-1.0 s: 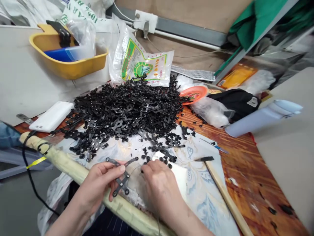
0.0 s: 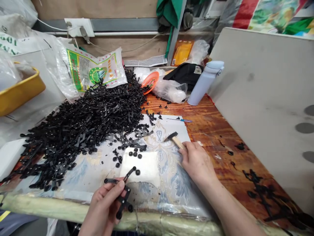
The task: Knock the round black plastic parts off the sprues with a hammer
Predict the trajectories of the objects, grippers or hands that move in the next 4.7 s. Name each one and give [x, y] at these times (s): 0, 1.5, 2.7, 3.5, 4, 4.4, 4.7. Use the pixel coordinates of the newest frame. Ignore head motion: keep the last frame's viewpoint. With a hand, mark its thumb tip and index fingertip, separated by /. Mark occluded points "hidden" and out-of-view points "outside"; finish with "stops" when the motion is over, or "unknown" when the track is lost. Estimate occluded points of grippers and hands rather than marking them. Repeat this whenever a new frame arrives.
wooden-handled hammer: [181, 146] [167, 164] [148, 179] [153, 172] [152, 173] [144, 151] [139, 164]
black plastic four-armed sprue: [123, 195] [127, 196] [128, 199] [128, 199] [126, 198] [124, 181] [125, 184]
round black plastic cap: [138, 172] [138, 172] hidden hidden hidden [143, 180] [142, 193]
left hand: [126, 180]/[123, 181] [130, 183]/[128, 184] [131, 182]/[130, 189] [132, 181]/[129, 192] [131, 178]/[127, 193] [133, 171]/[126, 185] [133, 171]/[127, 187]
right hand: [183, 148]/[182, 146] [172, 170]/[163, 161] [161, 184]/[148, 169] [161, 180]/[149, 168] [161, 179]/[150, 168] [147, 156]/[146, 157] [142, 166]/[141, 169]

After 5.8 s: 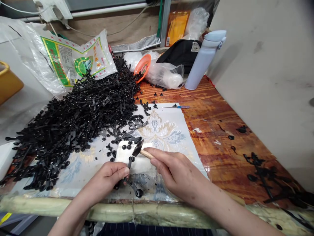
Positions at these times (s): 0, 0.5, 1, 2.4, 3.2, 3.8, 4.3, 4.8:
wooden-handled hammer: [147, 155] [149, 151] [150, 152] [149, 153] [149, 156] [136, 150] [153, 147] [155, 150]
black plastic four-armed sprue: [126, 177] [124, 177] [125, 178] [122, 180] [124, 166] [117, 176] [127, 172] [129, 171]
round black plastic cap: [139, 193] [137, 192] [138, 193] [128, 199] [133, 190] [137, 184] [147, 177] [147, 178]
left hand: [132, 168]/[125, 183] [129, 167]/[123, 181] [130, 168]/[123, 182] [129, 174]/[115, 183] [122, 166]/[125, 165] [119, 165]/[120, 175] [128, 161]/[129, 173] [130, 162]/[128, 174]
right hand: [154, 161]/[142, 156] [155, 157]/[142, 151] [156, 158]/[143, 151] [139, 166]/[141, 166] [141, 173]/[145, 168] [136, 160]/[134, 161] [156, 151]/[160, 162] [157, 154]/[158, 164]

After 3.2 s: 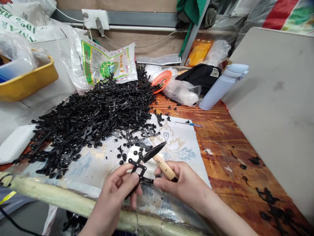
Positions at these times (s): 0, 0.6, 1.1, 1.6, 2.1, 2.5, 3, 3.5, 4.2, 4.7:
wooden-handled hammer: [163, 167] [148, 157] [168, 158] [170, 161] [157, 167] [154, 167] [138, 153] [167, 154] [170, 160] [169, 161]
black plastic four-armed sprue: [138, 170] [130, 179] [139, 177] [140, 177] [141, 178] [140, 177] [129, 182] [134, 179] [137, 176] [137, 177]
round black plastic cap: [145, 197] [148, 192] [158, 187] [157, 188] [157, 190] [154, 191] [136, 204] [135, 207] [137, 202] [136, 204]
left hand: [139, 170]/[139, 170] [134, 168]/[131, 179] [142, 166]/[139, 179] [142, 168]/[137, 180] [143, 167]/[135, 182] [141, 167]/[135, 181] [132, 171]/[122, 183] [140, 170]/[127, 177] [143, 167]/[133, 177] [145, 169]/[136, 178]
right hand: [155, 181]/[158, 177] [147, 167]/[145, 168] [171, 163]/[173, 175] [172, 167]/[172, 176] [166, 174]/[156, 165] [162, 173]/[154, 169] [142, 159]/[139, 163] [169, 157]/[169, 169] [174, 165]/[176, 179] [173, 167]/[167, 170]

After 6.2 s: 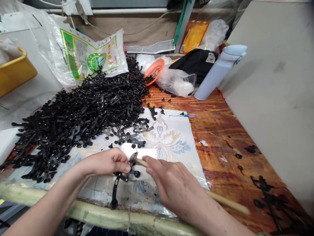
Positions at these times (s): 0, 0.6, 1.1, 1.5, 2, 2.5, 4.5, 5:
wooden-handled hammer: [143, 163] [144, 162] [185, 140] [179, 140] [137, 168] [171, 139] [171, 150] [171, 150]
black plastic four-armed sprue: [122, 176] [123, 175] [113, 181] [107, 189] [116, 181] [111, 188] hidden hidden
black plastic four-armed sprue: hidden hidden hidden hidden hidden hidden [139, 145] [110, 202]
round black plastic cap: [114, 204] [116, 204] [106, 220] [100, 229] [110, 211] [111, 221] hidden hidden
left hand: [134, 170]/[125, 174] [136, 168]/[125, 174] [120, 173]/[111, 180] [117, 180]/[110, 187] [129, 174]/[118, 182] [118, 180]/[111, 190] unknown
right hand: [154, 169]/[145, 163] [153, 169]/[145, 164] [188, 146]/[186, 136] [182, 147]/[179, 137] [150, 176]/[139, 159] [173, 147]/[168, 136] [149, 140]/[148, 144] [133, 224]/[134, 215]

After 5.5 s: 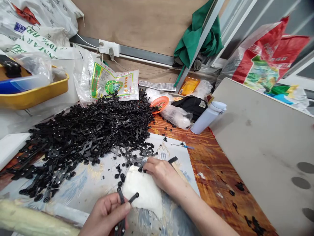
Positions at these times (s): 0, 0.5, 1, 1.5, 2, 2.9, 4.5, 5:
black plastic four-armed sprue: [123, 212] [117, 214] [103, 216] [98, 212] [100, 213] [99, 213] hidden [134, 231]
round black plastic cap: hidden hidden [144, 180] hidden hidden [145, 192] stops
left hand: [133, 197]/[129, 209] [127, 198]/[127, 206] [113, 196]/[113, 200] [106, 189]/[106, 193] [109, 189]/[108, 194] [107, 190]/[106, 193] unknown
right hand: [152, 168]/[149, 175] [149, 166]/[147, 171] [149, 179]/[145, 183] [124, 176]/[121, 180] [139, 181]/[134, 173] [121, 169]/[118, 176] unknown

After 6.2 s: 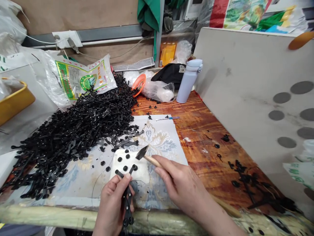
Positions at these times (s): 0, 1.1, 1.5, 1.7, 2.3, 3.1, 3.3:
wooden-handled hammer: [153, 161] [145, 171] [146, 168] [147, 165] stops
black plastic four-armed sprue: [127, 195] [122, 196] [111, 193] [110, 191] [118, 183] stops
round black plastic cap: [135, 167] [134, 180] [134, 186] [132, 189] stops
left hand: [131, 174]/[130, 184] [131, 172]/[125, 187] [124, 176]/[118, 191] [123, 177]/[115, 192] [129, 175]/[119, 188] stops
right hand: [159, 168]/[151, 159] [158, 175]/[146, 163] [156, 172]/[147, 163] stops

